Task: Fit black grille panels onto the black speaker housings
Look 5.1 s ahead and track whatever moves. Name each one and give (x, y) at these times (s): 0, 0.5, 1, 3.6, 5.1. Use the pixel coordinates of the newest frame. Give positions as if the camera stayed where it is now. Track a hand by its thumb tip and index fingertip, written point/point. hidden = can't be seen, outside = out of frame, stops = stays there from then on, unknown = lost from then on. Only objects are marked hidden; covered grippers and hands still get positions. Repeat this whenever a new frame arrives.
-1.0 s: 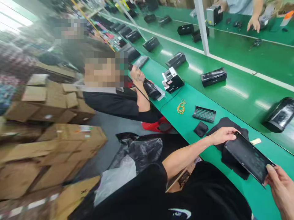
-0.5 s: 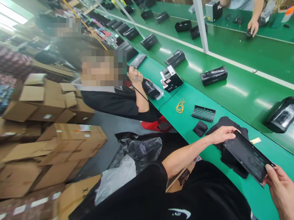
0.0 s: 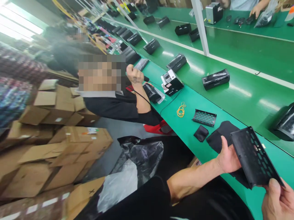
black grille panel with cloth lining: (255, 158) (245, 143) (238, 129) hidden (262, 179)
black speaker housing: (286, 124) (286, 124) (280, 115) hidden (267, 193)
left hand: (221, 135)/(251, 143) (221, 128)/(252, 139) (226, 114)/(245, 123) (256, 151)/(263, 142) (249, 168)/(242, 146)
right hand: (272, 178)/(276, 176) (256, 164)/(259, 162) (283, 114)/(290, 120) unknown

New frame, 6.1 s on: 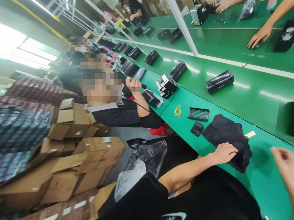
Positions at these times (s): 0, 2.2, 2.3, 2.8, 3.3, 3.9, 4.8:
black grille panel: (199, 114) (202, 115) (200, 115) (243, 148) (256, 167) (255, 164) (254, 161)
black mesh cloth piece: hidden hidden hidden (244, 157) (255, 167) (254, 165) (252, 161)
left hand: (236, 154)/(238, 153) (205, 111)/(204, 107) (211, 112)/(208, 108) (244, 143)/(244, 141) (253, 154)/(253, 153) (243, 149)/(238, 150) (238, 146)/(240, 143)

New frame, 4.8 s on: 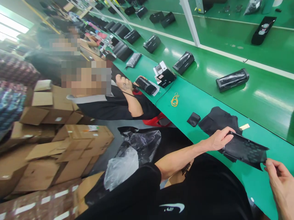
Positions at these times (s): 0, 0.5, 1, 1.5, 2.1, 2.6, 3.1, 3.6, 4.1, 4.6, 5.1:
black grille panel: (245, 151) (247, 153) (247, 154) (247, 156) (247, 157) (247, 157) (247, 158) (248, 156) (245, 160) (242, 151) (243, 150)
black mesh cloth piece: (243, 151) (246, 153) (246, 154) (246, 156) (247, 157) (246, 157) (246, 158) (247, 155) (245, 160) (242, 152) (243, 150)
left hand: (232, 137)/(234, 135) (233, 136)/(235, 136) (236, 141)/(236, 136) (237, 144)/(237, 137) (235, 144)/(238, 137) (236, 140)/(238, 138) (237, 140)/(238, 138) (236, 138)/(238, 137) (240, 129)/(246, 148) (243, 138)/(247, 147) (243, 137)/(248, 145)
right hand: (265, 160)/(266, 164) (264, 159)/(267, 158) (261, 164)/(264, 166) (262, 165)/(263, 168) (261, 167)/(263, 169) (260, 169)/(261, 169) (263, 166)/(264, 170) (267, 166)/(263, 170) (267, 163)/(263, 168) (254, 150)/(258, 149) (252, 145)/(258, 147)

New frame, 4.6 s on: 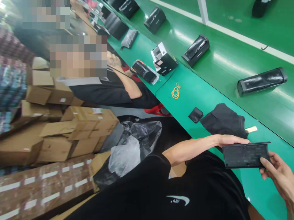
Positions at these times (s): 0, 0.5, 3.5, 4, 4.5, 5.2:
black grille panel: (246, 155) (247, 154) outside outside outside (288, 184)
black speaker housing: hidden hidden outside outside outside (278, 162)
left hand: (249, 143)/(251, 152) (249, 142)/(253, 149) outside (290, 167)/outside (266, 149)/(289, 148) (255, 170)/(267, 135)

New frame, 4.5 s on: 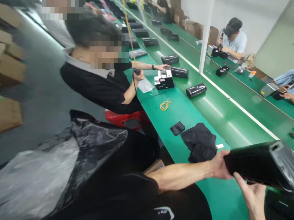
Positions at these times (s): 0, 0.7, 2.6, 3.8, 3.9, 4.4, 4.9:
black grille panel: (257, 165) (240, 177) hidden hidden hidden hidden hidden
black speaker housing: (260, 165) (239, 178) (207, 102) stops
left hand: (228, 151)/(240, 152) (221, 165)/(228, 144) (208, 155)/(201, 153) (230, 176)/(217, 170) (236, 182)/(222, 175) (236, 182)/(223, 175) (234, 185)/(221, 178)

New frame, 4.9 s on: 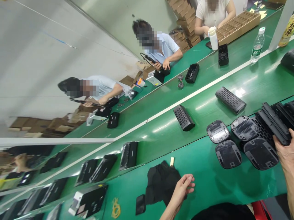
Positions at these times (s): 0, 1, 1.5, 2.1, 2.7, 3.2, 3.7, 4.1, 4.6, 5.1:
stack of black grille panels: (275, 124) (272, 120) (200, 160) (139, 194) (135, 189) (135, 191) (130, 197) stops
black grille panel: hidden hidden hidden hidden (160, 177) (180, 166) (204, 154) (204, 158) stops
black mesh cloth piece: hidden hidden hidden hidden hidden hidden (187, 182) (178, 202) (183, 189) (209, 177)
left hand: (193, 176)/(193, 178) (193, 181)/(192, 183) (189, 179)/(194, 177) (134, 191)/(141, 182) (134, 191)/(140, 186) (132, 200)/(133, 197) (182, 190)/(182, 190) (169, 211)/(170, 209) (164, 202)/(169, 196) (182, 181)/(183, 175)
right hand: (272, 137)/(290, 129) (284, 133)/outside unknown

